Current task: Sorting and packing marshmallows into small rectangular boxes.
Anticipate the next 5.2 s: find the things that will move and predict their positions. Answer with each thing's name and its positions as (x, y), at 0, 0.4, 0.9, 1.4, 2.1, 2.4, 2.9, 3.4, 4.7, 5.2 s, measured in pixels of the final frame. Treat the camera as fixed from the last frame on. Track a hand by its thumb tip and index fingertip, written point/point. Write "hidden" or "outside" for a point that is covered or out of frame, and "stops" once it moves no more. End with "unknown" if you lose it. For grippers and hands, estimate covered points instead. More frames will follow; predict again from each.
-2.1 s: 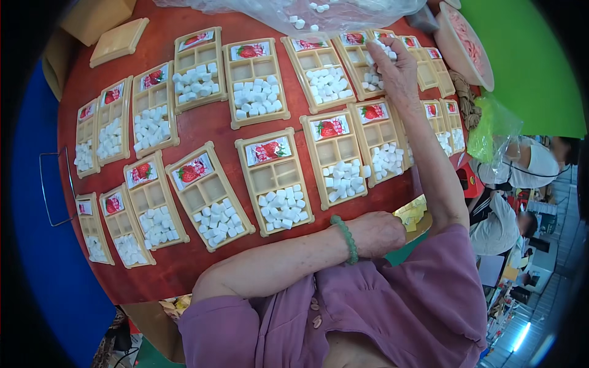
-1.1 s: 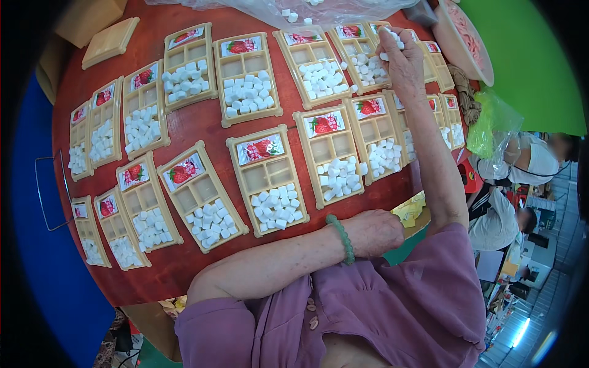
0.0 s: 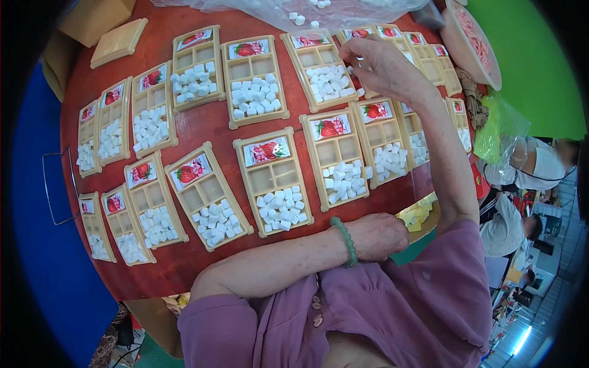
right hand: (353, 64)/(348, 55) (372, 74)/(369, 66) (362, 95)/(363, 85) (400, 75)/(399, 73) (388, 86)/(389, 81) (386, 86)/(386, 82) (380, 78)/(379, 70) (377, 76)/(376, 71) (383, 83)/(380, 82) (380, 85)/(381, 85)

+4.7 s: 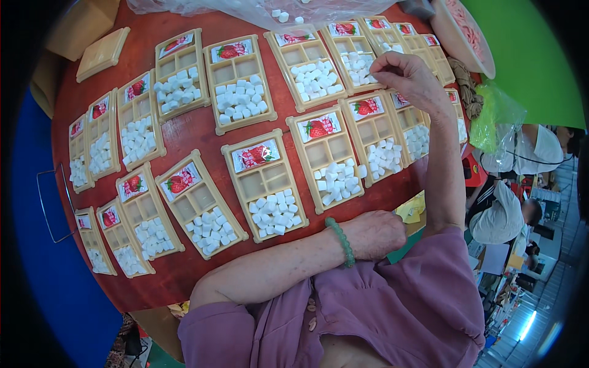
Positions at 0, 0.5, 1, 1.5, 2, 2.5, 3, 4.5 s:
right hand: (375, 76)/(372, 75) (372, 79)/(373, 78) (375, 79)/(375, 78) (363, 62)/(360, 59) (362, 80)/(362, 75) (373, 72)/(373, 70) (375, 76)/(375, 74) (369, 73)/(365, 67)

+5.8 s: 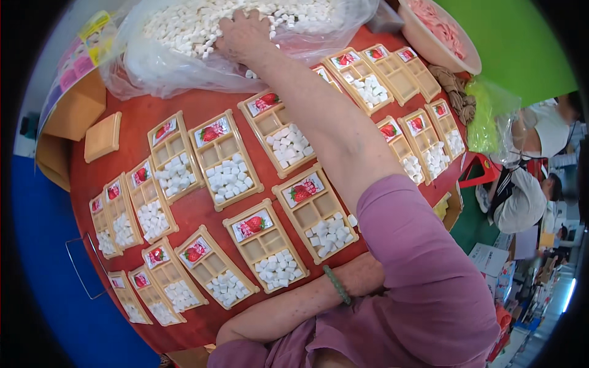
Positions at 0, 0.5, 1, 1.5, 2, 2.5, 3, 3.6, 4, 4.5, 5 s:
handful of white marshmallows: hidden (223, 28) (305, 33) (408, 62) (402, 56) (404, 54) (429, 52) (436, 70) (426, 71) (421, 72) (423, 75)
left hand: (397, 278)/(415, 258) (406, 281)/(421, 259) (390, 277)/(402, 270) stops
right hand: (215, 41)/(223, 25) (213, 38)/(224, 26) (289, 5)/(292, 4) (393, 48)/(393, 52) (386, 46)/(390, 48) (390, 49)/(395, 49) (417, 42)/(414, 42) (424, 68)/(425, 66) (417, 75)/(421, 71) (422, 81)/(424, 66) (433, 87)/(437, 86)

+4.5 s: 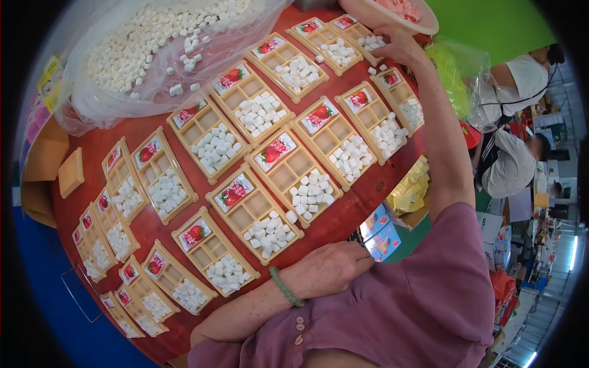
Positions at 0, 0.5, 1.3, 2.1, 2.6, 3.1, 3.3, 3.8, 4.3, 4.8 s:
right hand: (374, 52)/(375, 35) (385, 56)/(391, 55) (377, 37)/(377, 33) (368, 64)/(376, 61) (368, 49)/(367, 50) (349, 42)/(348, 38) (354, 45)/(351, 41) (345, 45)/(343, 40) (320, 55)/(323, 51) (342, 42)/(339, 36)

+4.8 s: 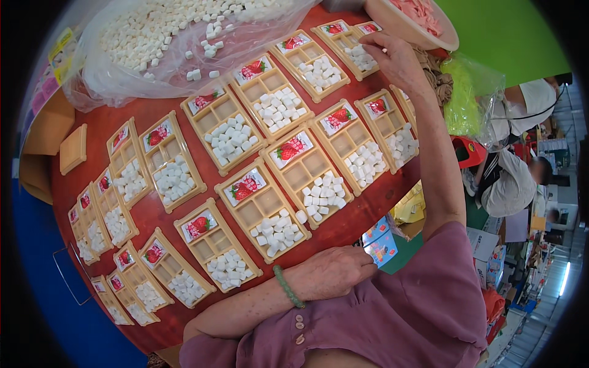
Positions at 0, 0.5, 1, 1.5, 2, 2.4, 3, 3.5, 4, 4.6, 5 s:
right hand: (366, 48)/(363, 41) (364, 50)/(359, 44) (341, 69)/(354, 41) (340, 69)/(351, 41) (388, 35)/(387, 31) (382, 38)/(379, 33) (418, 40)/(410, 37) (385, 48)/(385, 47) (380, 52)/(381, 50) (380, 52)/(382, 52) (385, 48)/(385, 52)

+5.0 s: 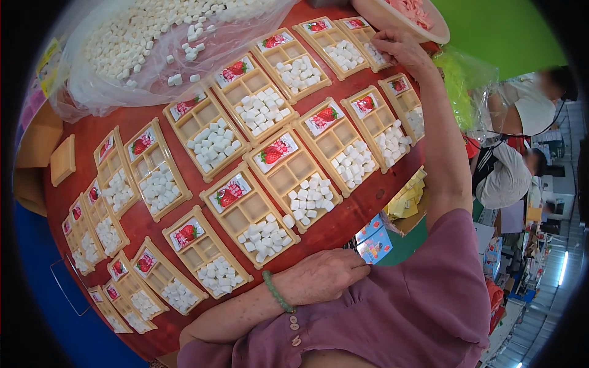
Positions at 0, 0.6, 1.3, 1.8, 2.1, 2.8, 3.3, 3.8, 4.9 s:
right hand: (373, 43)/(373, 47) (376, 42)/(377, 46) (388, 43)/(383, 37) (394, 40)/(390, 39) (377, 44)/(378, 46) (376, 50)/(378, 50) (381, 41)/(382, 39) (377, 38)/(379, 36) (425, 80)/(423, 76)

